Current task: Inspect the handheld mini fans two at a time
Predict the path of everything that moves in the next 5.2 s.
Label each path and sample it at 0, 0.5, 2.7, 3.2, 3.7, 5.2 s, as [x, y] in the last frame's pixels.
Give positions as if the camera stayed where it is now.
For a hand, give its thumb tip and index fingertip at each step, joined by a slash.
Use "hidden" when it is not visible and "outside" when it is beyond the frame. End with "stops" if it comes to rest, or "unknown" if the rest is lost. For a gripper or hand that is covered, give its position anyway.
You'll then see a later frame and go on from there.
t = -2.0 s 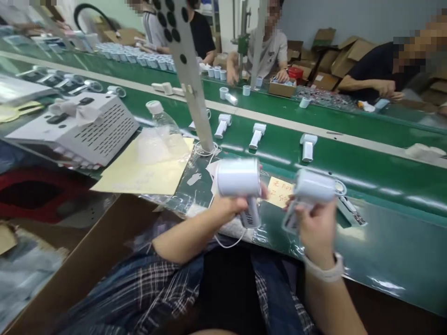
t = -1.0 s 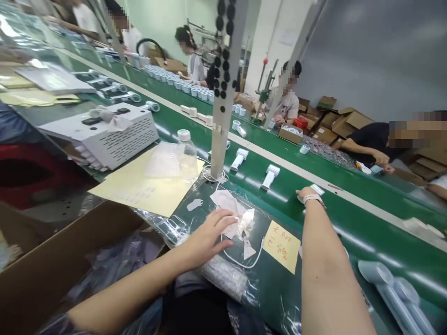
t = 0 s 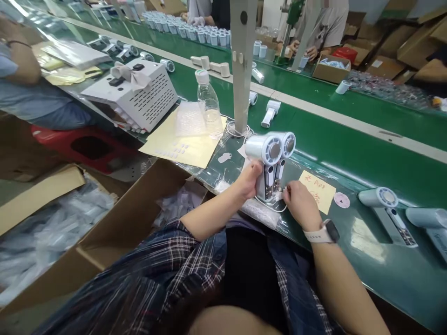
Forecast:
light blue mini fan: [265, 160] [253, 158] [255, 165] [253, 168] [269, 168] [290, 185]
light blue mini fan: [283, 155] [271, 149] [271, 156] [261, 158] [277, 148] hidden
white charging cable: [278, 208] [266, 214] hidden hidden hidden hidden
left hand: [257, 162]/[276, 166] [243, 154]/[268, 169] [234, 151]/[273, 177] [236, 162]/[277, 186] [262, 178]/[287, 189] [297, 180]/[301, 202]
right hand: [281, 187]/[290, 193] [268, 199]/[268, 212] unknown

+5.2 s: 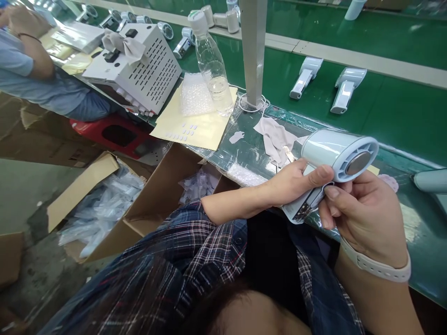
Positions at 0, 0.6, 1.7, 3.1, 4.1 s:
light blue mini fan: [328, 169] [322, 162] [420, 184] [280, 132] [387, 200]
light blue mini fan: hidden [332, 125] [356, 174] [299, 140] [409, 222]
light blue mini fan: [306, 76] [306, 76] [306, 76] hidden [322, 141]
left hand: [337, 161]/[334, 187] [339, 178]/[323, 180] [321, 134]/[321, 181] [271, 129]/[291, 146] [355, 192]/[357, 179]
right hand: [318, 184]/[343, 197] [314, 179]/[322, 186] unknown

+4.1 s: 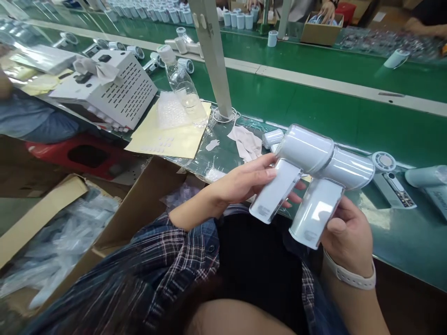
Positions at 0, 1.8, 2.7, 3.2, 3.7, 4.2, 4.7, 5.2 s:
light blue mini fan: hidden [257, 180] [150, 74] [371, 193] outside outside hidden hidden
light blue mini fan: [332, 191] [330, 213] hidden hidden hidden hidden hidden hidden
light blue mini fan: hidden [296, 144] [296, 144] [296, 144] [296, 144] [270, 157] [258, 129] [264, 134]
light blue mini fan: [273, 139] [273, 139] [273, 139] [273, 139] [283, 135] [258, 143] [233, 134] [235, 139]
white charging cable: [278, 198] [278, 198] [278, 198] [278, 198] [278, 198] [278, 198] [255, 206] [259, 210]
left hand: [283, 170]/[297, 165] [286, 185]/[291, 182] [216, 117]/[221, 98] [317, 195]/[319, 160] [285, 144]/[276, 118] [251, 139]/[270, 147] [221, 131]/[259, 148] [223, 131]/[261, 156]
right hand: [330, 218]/[315, 185] [290, 212]/[320, 190] unknown

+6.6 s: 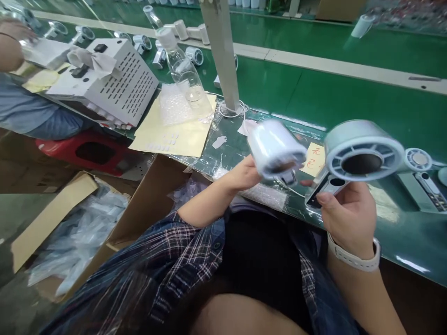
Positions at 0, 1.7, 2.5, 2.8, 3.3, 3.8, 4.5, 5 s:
light blue mini fan: [276, 154] [274, 163] stops
light blue mini fan: [353, 160] [312, 173] [273, 167] [274, 166] [283, 172] [290, 169] [272, 160] [274, 157]
bubble wrap bag: [176, 103] [176, 103] [176, 103] [176, 103] [173, 99] [235, 133] [236, 138] [233, 124]
left hand: [275, 164]/[284, 156] [194, 134]/[200, 130] [218, 149]/[215, 151] [280, 185]/[272, 186] [177, 117]/[182, 117] [243, 142]/[250, 134] [259, 140]/[269, 125] [255, 154]/[270, 148]
right hand: [314, 186]/[323, 169] [309, 185]/[306, 173] [271, 188]/[268, 173] [269, 191]/[270, 165] [275, 187]/[280, 177] [293, 179]/[289, 173] [275, 179]/[281, 161] [270, 180]/[275, 166]

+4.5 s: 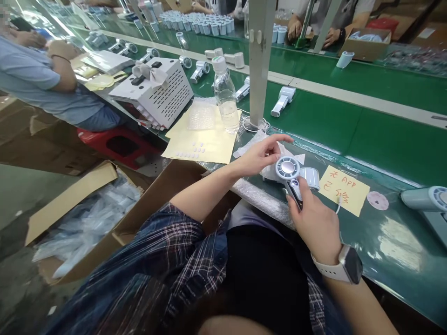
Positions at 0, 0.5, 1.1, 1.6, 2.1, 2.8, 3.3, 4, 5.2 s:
light blue mini fan: [309, 178] [309, 178] [309, 178] [309, 178] [309, 178] [348, 195] [379, 214] [351, 191] [340, 184]
light blue mini fan: [291, 177] [294, 174] [265, 192] [207, 181] hidden hidden hidden hidden hidden
bubble wrap bag: [260, 152] [261, 140] [259, 149] [207, 202] hidden hidden hidden hidden hidden
left hand: [281, 156]/[292, 144] [277, 169]/[292, 165] [263, 170]/[269, 145] [195, 170]/[195, 160] [214, 151]/[217, 142] [298, 201]/[316, 203] [319, 231]/[336, 194] [311, 249]/[314, 196] [317, 237]/[312, 206]
right hand: [290, 195]/[298, 179] [286, 196]/[291, 183] [254, 212]/[256, 199] [223, 200]/[224, 202] [323, 184]/[329, 175] [368, 212]/[382, 181] [394, 205]/[352, 182] [372, 189]/[343, 188] [341, 200]/[324, 184]

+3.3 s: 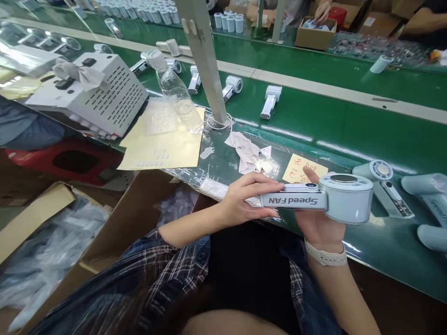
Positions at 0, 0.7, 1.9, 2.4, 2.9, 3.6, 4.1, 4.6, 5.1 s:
light blue mini fan: [325, 197] [306, 179] [295, 174] [317, 171] [344, 166] [288, 180] [296, 181] [298, 183] [274, 186]
bubble wrap bag: [161, 116] [161, 116] [161, 116] [161, 116] [161, 116] [161, 116] [161, 116] [169, 125] [235, 160]
left hand: [279, 222]/[287, 185] [272, 241]/[276, 188] [275, 229]/[277, 197] [264, 204]/[258, 202] [262, 200]/[269, 175] [287, 209]/[281, 165] [197, 134]/[204, 132] [187, 131]/[185, 134] [262, 171]/[264, 165]
right hand: [338, 186]/[307, 170] [321, 174]/[299, 176] [293, 190]/[282, 176] unknown

